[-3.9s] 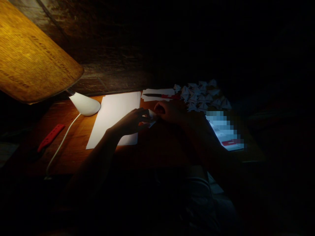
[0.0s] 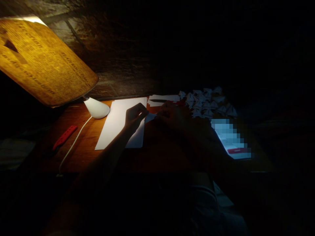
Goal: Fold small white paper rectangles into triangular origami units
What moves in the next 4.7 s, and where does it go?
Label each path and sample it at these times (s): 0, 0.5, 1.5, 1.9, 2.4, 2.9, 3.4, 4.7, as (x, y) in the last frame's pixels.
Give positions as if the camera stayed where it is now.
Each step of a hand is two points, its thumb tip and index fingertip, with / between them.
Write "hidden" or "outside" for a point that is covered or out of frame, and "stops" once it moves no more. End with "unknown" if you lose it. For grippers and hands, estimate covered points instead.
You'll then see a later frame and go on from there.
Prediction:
left hand: (150, 110)/(145, 114) (151, 112)/(147, 114) (154, 116)/(150, 118) (155, 116)/(150, 117) (158, 118)/(151, 119) (155, 116)/(149, 118) (157, 120)/(152, 119) (154, 115)/(150, 116)

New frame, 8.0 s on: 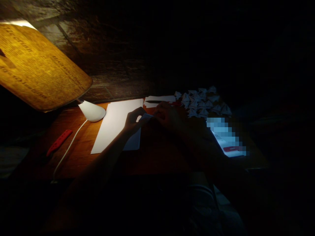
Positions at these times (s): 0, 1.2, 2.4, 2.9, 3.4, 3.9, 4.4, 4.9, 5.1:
small white folded paper: (147, 117) (148, 119) (148, 117) (148, 115) (148, 112) (148, 116) (149, 110) (150, 103) (149, 104)
left hand: (151, 118)/(146, 120) (150, 118)/(147, 119) (148, 114)/(146, 116) (147, 114)/(146, 115) (144, 113)/(141, 116) (145, 113)/(140, 117) (146, 111)/(141, 113) (146, 112)/(144, 112) (146, 113)/(141, 111)
right hand: (153, 117)/(153, 117) (151, 119)/(152, 119) (151, 119)/(153, 119) (154, 114)/(156, 115) (154, 111)/(157, 113) (154, 109)/(157, 113) (153, 108)/(155, 109) (154, 111)/(155, 111) (153, 111)/(156, 109)

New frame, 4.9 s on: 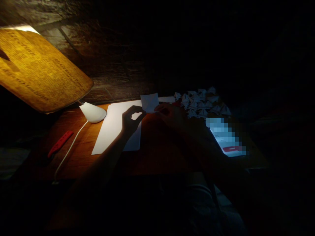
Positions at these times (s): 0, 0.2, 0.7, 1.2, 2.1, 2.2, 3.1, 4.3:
small white folded paper: (150, 104) (149, 105) (147, 110) (147, 114) (145, 114) (148, 110) (145, 113) (152, 115)
left hand: (146, 113)/(145, 113) (146, 114)/(141, 112) (150, 117)/(144, 109) (151, 120)/(147, 117) (148, 117)/(145, 114) (146, 114)/(144, 111) (147, 114)/(145, 113) (146, 112)/(145, 119)
right hand: (154, 112)/(155, 112) (153, 112)/(156, 110) (151, 116)/(154, 109) (149, 120)/(149, 120) (149, 120)/(152, 120) (150, 117)/(153, 118) (149, 124)/(150, 119) (160, 118)/(160, 119)

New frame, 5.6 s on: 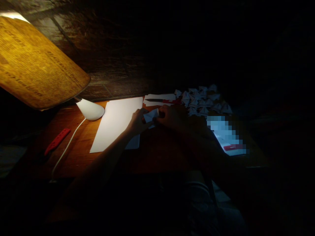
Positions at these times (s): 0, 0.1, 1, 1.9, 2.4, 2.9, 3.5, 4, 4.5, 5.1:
left hand: (153, 122)/(149, 116) (152, 122)/(149, 116) (151, 121)/(150, 117) (149, 117)/(148, 118) (150, 117)/(149, 118) (151, 117)/(147, 117) (152, 120)/(145, 109) (153, 121)/(148, 119) (154, 122)/(150, 120) (153, 121)/(153, 121)

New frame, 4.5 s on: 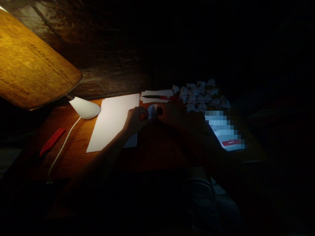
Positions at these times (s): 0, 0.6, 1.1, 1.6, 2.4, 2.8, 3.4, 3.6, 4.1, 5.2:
left hand: (151, 119)/(147, 117) (150, 119)/(150, 119) (150, 119)/(149, 119) (150, 118)/(150, 118) (150, 119)/(150, 119) (150, 119)/(151, 117) (148, 119)/(151, 112) stops

